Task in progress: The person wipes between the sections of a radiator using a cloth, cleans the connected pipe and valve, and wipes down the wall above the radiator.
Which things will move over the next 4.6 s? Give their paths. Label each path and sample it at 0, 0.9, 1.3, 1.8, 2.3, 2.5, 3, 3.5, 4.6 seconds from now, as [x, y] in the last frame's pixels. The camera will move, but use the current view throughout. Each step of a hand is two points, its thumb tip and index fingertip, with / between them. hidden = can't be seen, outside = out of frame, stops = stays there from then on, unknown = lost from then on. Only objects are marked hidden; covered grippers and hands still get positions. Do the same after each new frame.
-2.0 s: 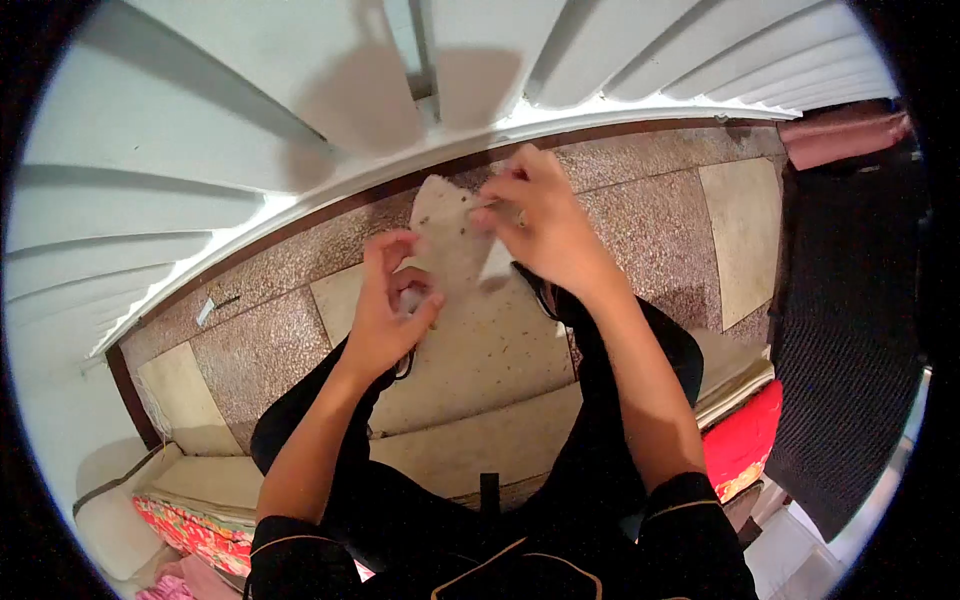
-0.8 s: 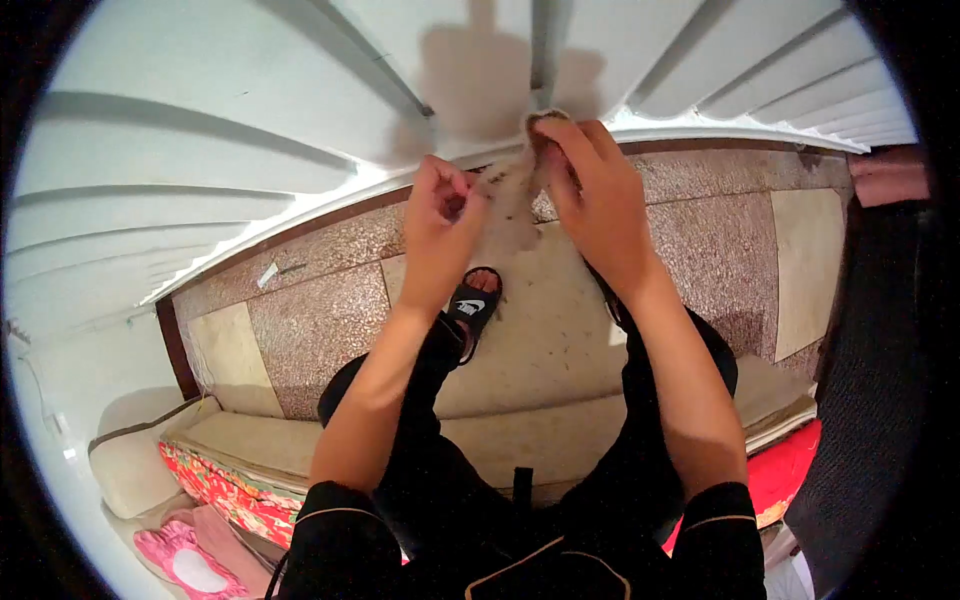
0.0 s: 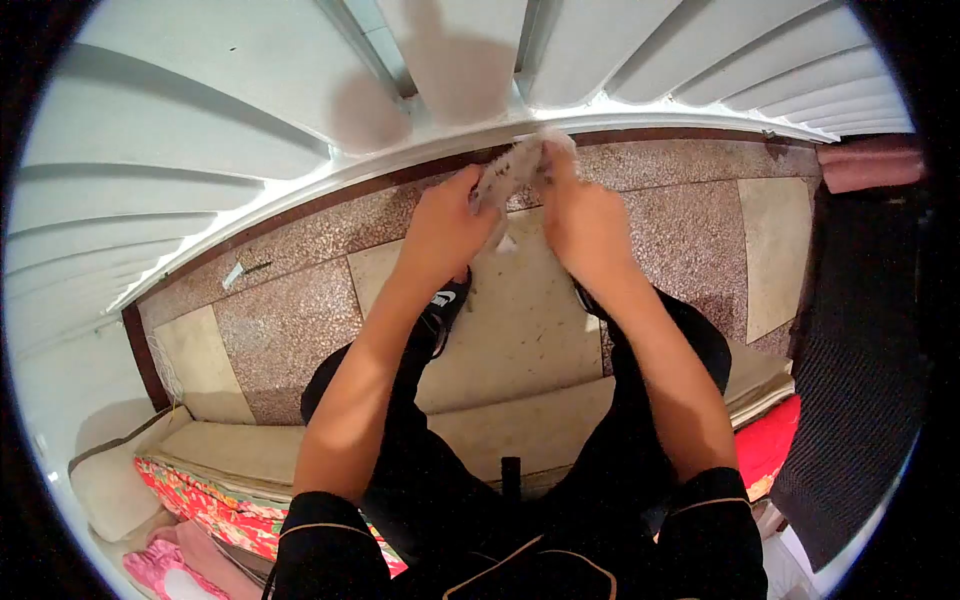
dirty beige cleaning cloth: [514, 168] [592, 137] [576, 133] [574, 127] [579, 123] [583, 134] [572, 146] [588, 131] [539, 237]
left hand: [488, 199]/[480, 175] [596, 190]/[584, 159] [590, 177]/[575, 146] [591, 171]/[576, 140] [601, 161]/[584, 133] [594, 172]/[569, 145] [562, 161]/[550, 158] [567, 153]/[559, 143] [489, 197]/[479, 146]
right hand: [553, 193]/[556, 135] [611, 147]/[598, 101] [590, 118]/[581, 82] [590, 120]/[602, 72] [580, 119]/[583, 78] [594, 126]/[599, 74] [605, 156]/[611, 94] [626, 126]/[623, 121] [551, 248]/[560, 140]

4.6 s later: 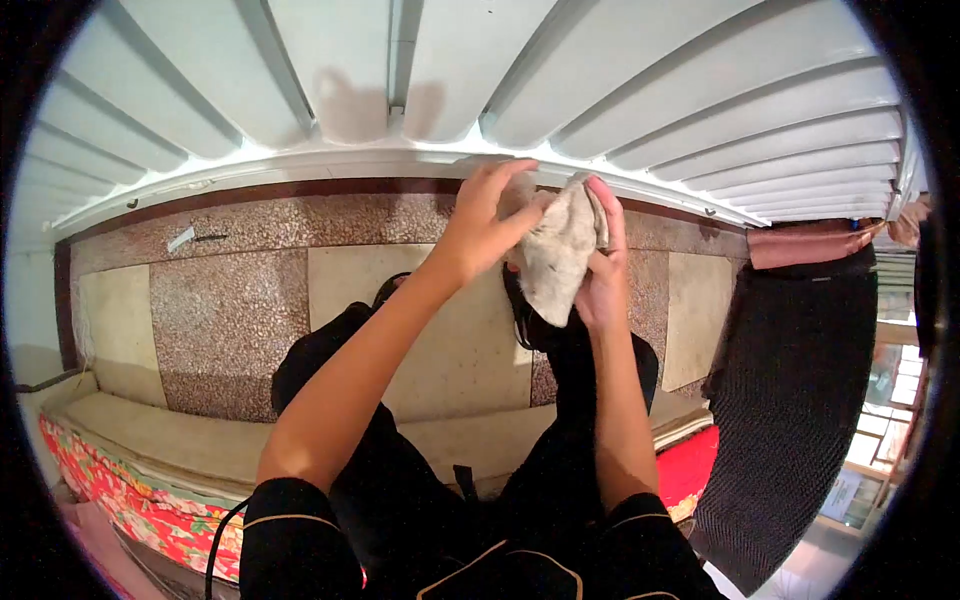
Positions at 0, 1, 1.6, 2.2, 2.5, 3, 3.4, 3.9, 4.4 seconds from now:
dirty beige cleaning cloth: [558, 243] [506, 205] [508, 231] [442, 190] [400, 187] [390, 139] [396, 136] [379, 145] [387, 103]
left hand: [527, 205]/[524, 166] [471, 223]/[454, 172] [499, 279]/[482, 257] [401, 167]/[428, 168] [352, 165]/[378, 150] [421, 156]/[416, 139] [455, 147]/[400, 100] [466, 141]/[411, 80] [466, 101]/[416, 32]
right hand: [569, 251]/[591, 178] [567, 195]/[553, 176] [574, 220]/[548, 207] [501, 182]/[500, 180] [462, 191]/[469, 200] [411, 258]/[422, 259] [409, 268]/[414, 258] [407, 281]/[403, 265] [420, 302]/[410, 286]

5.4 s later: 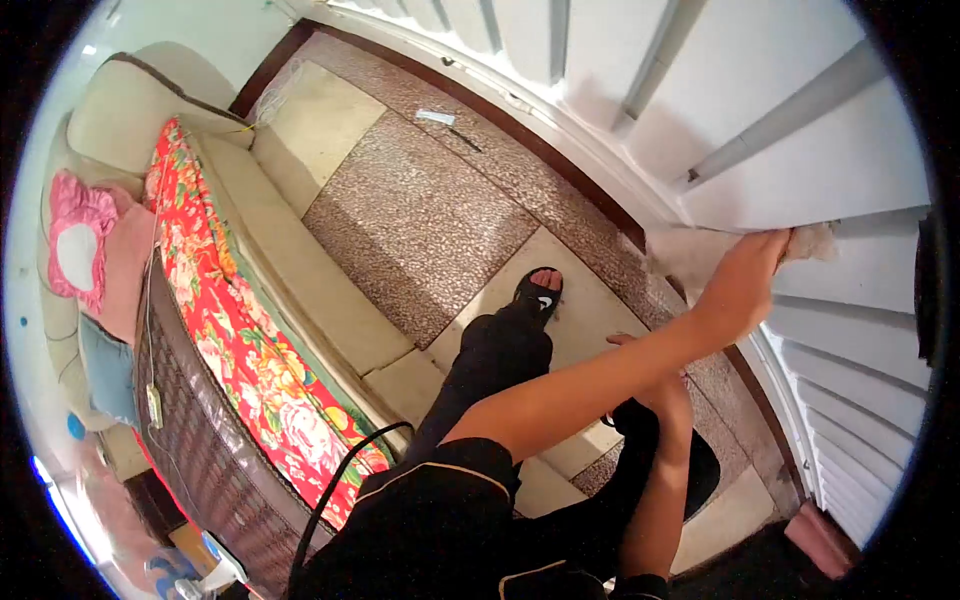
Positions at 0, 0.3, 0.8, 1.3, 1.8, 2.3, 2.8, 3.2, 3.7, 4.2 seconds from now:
dirty beige cleaning cloth: [713, 255] [698, 257] [709, 277] [609, 255] [455, 148] [477, 102] [488, 94] [492, 108] [505, 88] [487, 109]
left hand: [769, 282]/[784, 227] [753, 285]/[773, 230] [750, 312]/[763, 240] [614, 243]/[616, 241] [462, 134]/[474, 137] [496, 109]/[503, 112] [497, 108]/[497, 106] [488, 137]/[493, 133] [501, 114]/[502, 109] [490, 133]/[495, 114]
right hand: [611, 370]/[612, 343] [619, 371]/[621, 345] [621, 359]/[620, 341] [646, 273]/[632, 263] [471, 278]/[475, 269] [497, 392]/[508, 388] [421, 351]/[426, 340] [433, 334]/[441, 323] [476, 204]/[487, 212] [504, 139]/[504, 146]

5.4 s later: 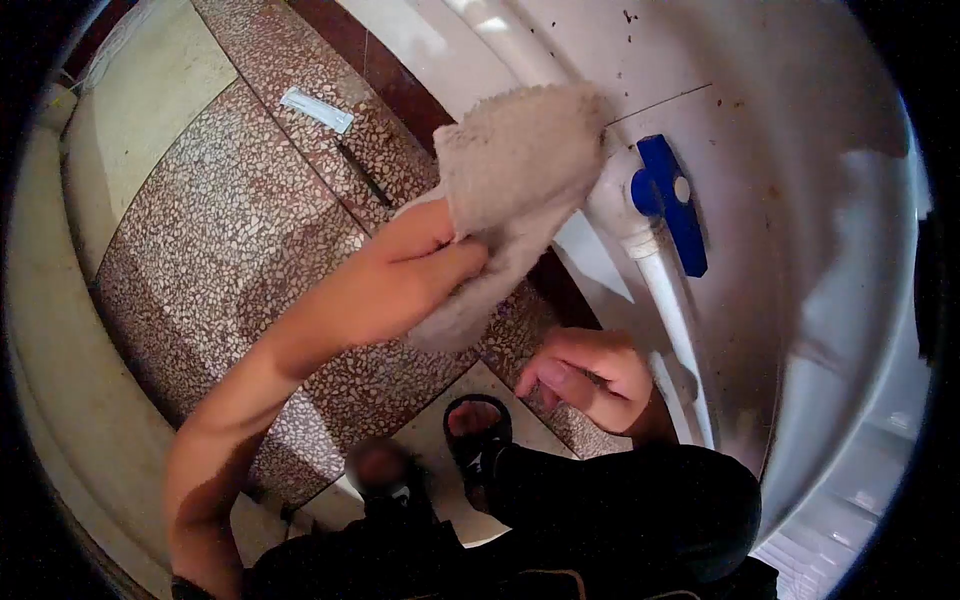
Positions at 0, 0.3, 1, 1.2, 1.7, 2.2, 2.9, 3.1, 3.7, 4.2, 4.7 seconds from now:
dirty beige cleaning cloth: [513, 187] [533, 186] [497, 335] [538, 278] [604, 224] [606, 226] [586, 251] [551, 246] [558, 225] [440, 244] [571, 276]
left hand: [484, 267]/[515, 230] [499, 269]/[530, 238] [490, 363]/[506, 323] [542, 348]/[548, 308] [632, 229]/[575, 192] [626, 202]/[605, 167] [598, 211]/[590, 196] [571, 207]/[556, 199] [616, 188]/[579, 168] [604, 246]/[650, 204] [560, 275]/[560, 240]
right hand: [540, 379]/[533, 387] [535, 374]/[518, 391] [532, 388]/[557, 366] [559, 321]/[593, 309] [657, 329]/[685, 309] [625, 336]/[675, 289] [620, 342]/[676, 306] [572, 369]/[600, 338] [559, 365]/[576, 340] [555, 373]/[571, 347] [568, 402]/[589, 388]

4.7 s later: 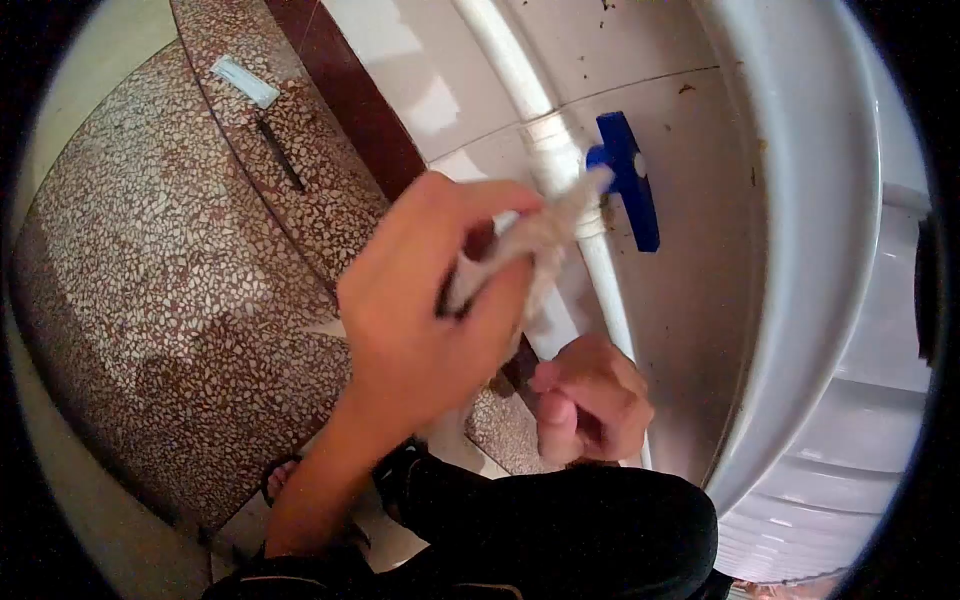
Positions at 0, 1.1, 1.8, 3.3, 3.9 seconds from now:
dirty beige cleaning cloth: [525, 247] [530, 235] [533, 244] [532, 250] [520, 299]
left hand: [510, 248]/[518, 206] [563, 224]/[534, 232] [541, 244]/[509, 233] [554, 234]/[530, 229] [543, 287]/[555, 271]
right hand: [518, 393]/[542, 376] [554, 280]/[608, 203] [532, 288]/[607, 210] [540, 291]/[598, 220] [534, 358]/[578, 287]

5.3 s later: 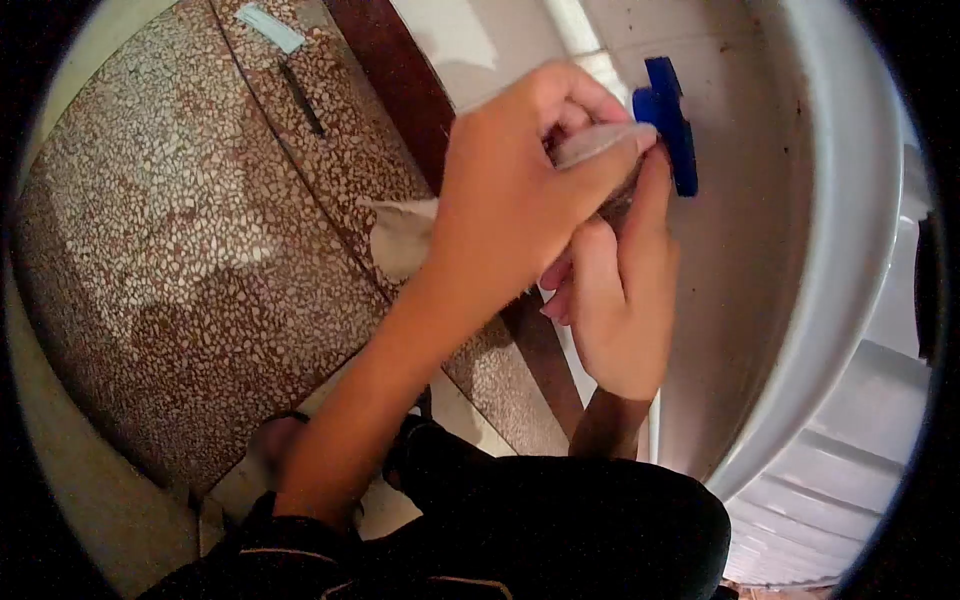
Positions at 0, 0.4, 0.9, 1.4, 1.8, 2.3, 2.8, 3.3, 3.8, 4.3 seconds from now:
dirty beige cleaning cloth: [588, 162] [572, 172] [586, 163] [515, 209] [439, 203] [485, 124] [419, 237] [432, 182] [462, 178] [542, 246]
left hand: [625, 158]/[606, 134] [601, 149]/[581, 124] [623, 157]/[606, 131] [512, 190]/[500, 174] [565, 135]/[559, 117] [576, 160]/[610, 58] [500, 189]/[493, 146] [552, 135]/[575, 99] [602, 135]/[628, 76] [538, 157]/[553, 130]
right hand: [578, 218]/[636, 155] [536, 278]/[638, 161] [539, 233]/[643, 147] [500, 298]/[567, 200] [531, 303]/[538, 254] [485, 268]/[478, 229] [463, 272]/[471, 235] [484, 284]/[476, 234] [498, 303]/[502, 233] [493, 320]/[499, 254]

